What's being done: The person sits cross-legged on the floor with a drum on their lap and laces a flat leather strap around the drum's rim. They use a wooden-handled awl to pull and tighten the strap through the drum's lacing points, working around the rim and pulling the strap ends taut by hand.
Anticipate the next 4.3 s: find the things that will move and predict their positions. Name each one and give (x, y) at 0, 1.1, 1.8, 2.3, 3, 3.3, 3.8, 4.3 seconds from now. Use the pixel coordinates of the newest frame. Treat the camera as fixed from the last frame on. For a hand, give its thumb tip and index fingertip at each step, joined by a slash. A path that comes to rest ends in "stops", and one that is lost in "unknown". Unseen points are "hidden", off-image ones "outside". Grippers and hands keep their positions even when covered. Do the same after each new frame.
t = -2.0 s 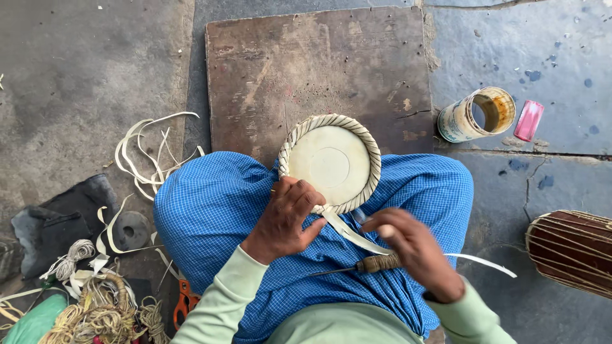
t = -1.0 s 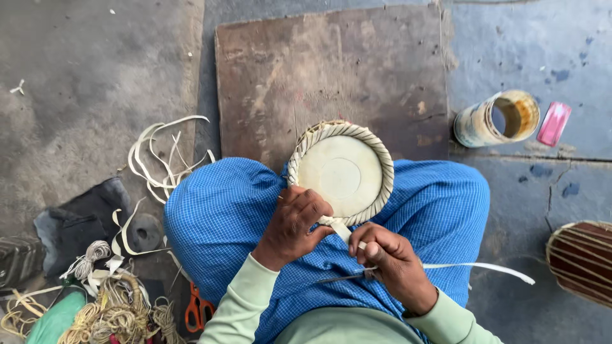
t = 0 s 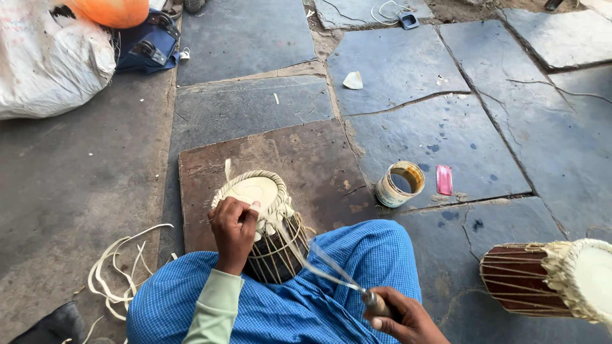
small laced drum with cream head: (260, 218) (262, 209) (263, 211) (260, 207) (250, 207) (250, 207) (249, 208) (242, 206)
wooden-handled awl: (369, 298) (355, 277) (362, 278) (356, 254) (351, 228) (329, 230) (341, 218) (312, 254)
flat cream leather strap: (277, 225) (219, 174) (224, 168) (234, 156) (221, 150) (222, 152) (221, 155) (210, 144)
left hand: (258, 204)/(248, 215) (282, 220)/(266, 210) (292, 223)/(270, 210) (297, 212)/(268, 198) (278, 203)/(250, 196) (276, 201)/(249, 196) (272, 201)/(247, 198) (264, 193)/(242, 195)
right hand: (367, 318)/(363, 295) (364, 297)/(360, 267) (374, 304)/(362, 269) (367, 278)/(355, 245) (361, 248)/(350, 222) (345, 242)/(326, 215) (353, 235)/(337, 214) (319, 256)/(309, 240)

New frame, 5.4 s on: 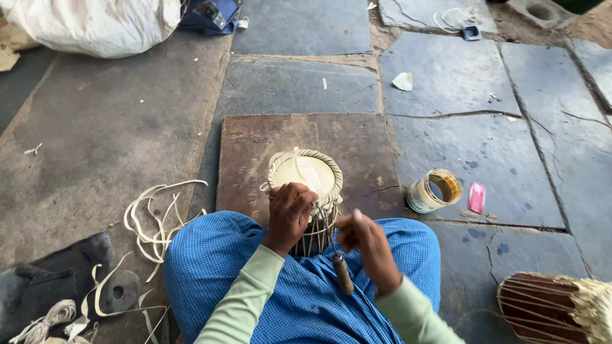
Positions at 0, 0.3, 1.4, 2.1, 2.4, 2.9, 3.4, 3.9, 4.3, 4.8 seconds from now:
flat cream leather strap: (292, 158) (320, 199) (277, 164) (321, 167) (297, 171) (301, 175) (298, 168) (289, 168) stops
left hand: (316, 199)/(315, 197) (315, 205)/(318, 200) (295, 173)/(299, 175) (325, 203)/(327, 196) (323, 195)/(325, 192) (325, 206)/(326, 198) (321, 198)/(320, 196) (312, 195)/(311, 191) (312, 196)/(309, 192) (309, 195)/(305, 190)
right hand: (352, 219)/(337, 226) (328, 213)/(319, 218) (341, 243)/(333, 237) (323, 211)/(317, 196) (324, 206)/(333, 174) (324, 204)/(338, 171) (341, 225)/(342, 201) (320, 272)/(319, 263) (326, 276)/(323, 268) (323, 277)/(322, 267)

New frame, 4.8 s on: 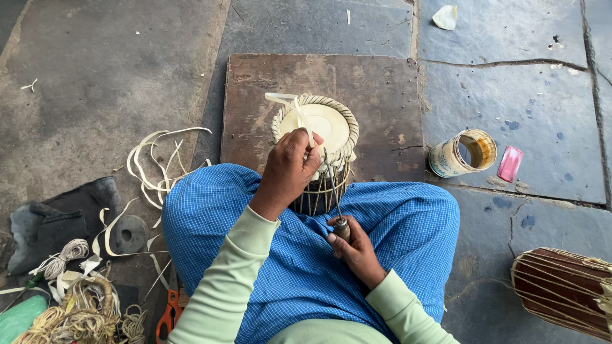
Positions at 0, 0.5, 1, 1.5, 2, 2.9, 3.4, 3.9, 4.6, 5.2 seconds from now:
wooden-handled awl: (341, 225) (338, 223) (344, 223) (340, 215) (355, 254) (376, 309) (380, 306) stops
flat cream leather strap: (300, 116) (301, 117) (306, 129) (288, 114) (287, 63) (358, 228) (343, 183) (386, 229) (347, 240) (352, 243)
left hand: (318, 150)/(314, 145) (326, 151)/(320, 147) (325, 152)/(323, 144) (324, 144)/(323, 132) (326, 147)/(327, 142) (325, 159)/(328, 154) (330, 166)/(333, 158) (335, 173)/(327, 159) (332, 175)/(331, 166) (335, 163)/(320, 150)
right hand: (328, 236)/(329, 226) (325, 228)/(336, 209) (336, 154)/(342, 150) (334, 225)/(330, 216) (375, 282)/(370, 271) (398, 301)/(399, 297) (343, 186)/(344, 177) (356, 209)/(364, 192) (336, 191)/(348, 193) (332, 184)/(339, 177)

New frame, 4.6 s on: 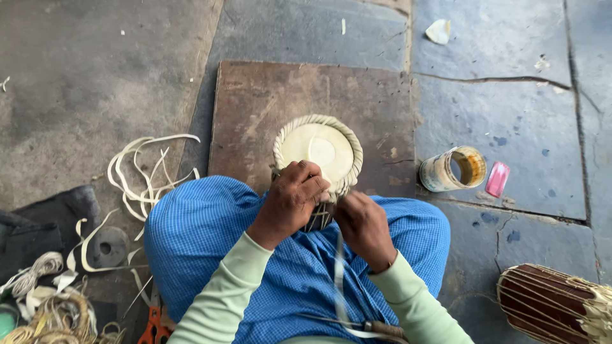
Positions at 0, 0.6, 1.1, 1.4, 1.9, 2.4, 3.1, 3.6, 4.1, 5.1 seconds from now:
wooden-handled awl: (369, 327) (369, 327) (369, 327) (369, 327) (375, 329) (576, 320) (408, 180) (408, 222) (466, 283) (459, 283)
flat cream leather strap: (339, 263) (345, 266) (348, 279) (342, 282) (346, 276) (345, 276) (338, 264) (339, 269) (334, 275) (339, 282)
left hand: (326, 196)/(326, 187) (330, 183)/(314, 170) (347, 179)/(336, 178) (345, 174)/(333, 176) (334, 197)/(328, 196) (338, 206)/(326, 201) (339, 211)/(334, 204) (341, 211)/(336, 205) (335, 221)/(340, 206) (333, 219)/(340, 205)
right hand: (329, 211)/(342, 212) (325, 204)/(333, 196) (334, 205)/(344, 212) (334, 206)/(346, 213) outside/(393, 318) (606, 317)/(586, 297) (472, 180)/(479, 147) (452, 257)/(448, 214) (502, 320)/(459, 274) (477, 320)/(460, 272)

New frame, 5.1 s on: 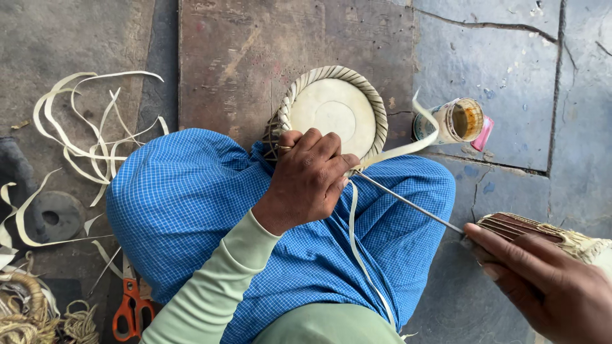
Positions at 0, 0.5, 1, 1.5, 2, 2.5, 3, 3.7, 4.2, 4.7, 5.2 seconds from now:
small laced drum with cream head: (329, 122) (329, 123) (329, 118) (330, 127) (330, 122) (342, 128) (344, 125) (335, 127) (333, 126) stops
wooden-handled awl: (471, 240) (402, 265) (360, 241) (375, 260) (375, 260) (375, 260) (371, 251) (346, 243) (348, 246) (358, 252) (358, 252)
flat cream leather strap: (354, 247) (354, 240) (367, 213) (372, 192) (392, 213) (357, 179) (365, 190) (340, 118) (341, 111) (346, 119) (340, 114)
left hand: (346, 177)/(355, 161) (345, 179)/(353, 162) (340, 174)/(356, 155) (331, 166)/(347, 151) (332, 156)/(340, 142) (374, 226)/(366, 213) (348, 166)/(342, 163) (334, 155)/(333, 145) (335, 150)/(333, 142) (339, 158)/(335, 155) (341, 158)/(337, 154)
right hand: (485, 273)/(470, 229) (419, 270)/(404, 250) (373, 250)/(352, 230) (391, 244)/(394, 220) (450, 263)/(430, 261) (375, 231)/(366, 208) (367, 226)/(378, 188) (342, 235)/(322, 230) (346, 235)/(325, 233) (358, 174)/(360, 156) (351, 169)/(361, 161)

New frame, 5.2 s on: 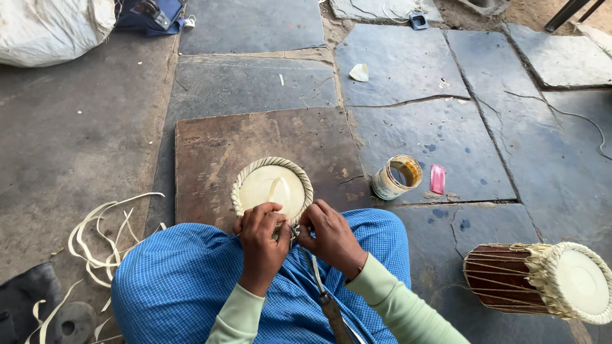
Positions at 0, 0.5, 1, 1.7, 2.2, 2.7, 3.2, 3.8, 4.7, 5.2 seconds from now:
small laced drum with cream head: (273, 197) (272, 197) (259, 190) (271, 199) (271, 199) (271, 200) (271, 197) stops
wooden-handled awl: (326, 302) (326, 302) outside (340, 338) stops
flat cream leather strap: (282, 191) (275, 194) (308, 268) (315, 278) (313, 277) (296, 278) (297, 271) (301, 279) (312, 280) (304, 277)
left hand: (290, 223)/(286, 220) (292, 224)/(285, 226) (277, 210)/(273, 206) (290, 238)/(290, 221) (290, 240)/(291, 227) (284, 238)/(280, 234) (288, 240)/(289, 229) (292, 239)/(290, 230) (287, 242)/(286, 240) (291, 241)/(289, 225)
right hand: (303, 230)/(308, 222) (307, 227)/(312, 226) (368, 341)/(367, 338) (295, 242)/(299, 245) (303, 254)/(304, 242) (304, 253)/(306, 244) (308, 242)/(308, 239) (309, 239)/(305, 234) (300, 248)/(308, 248) (337, 325)/(339, 294)

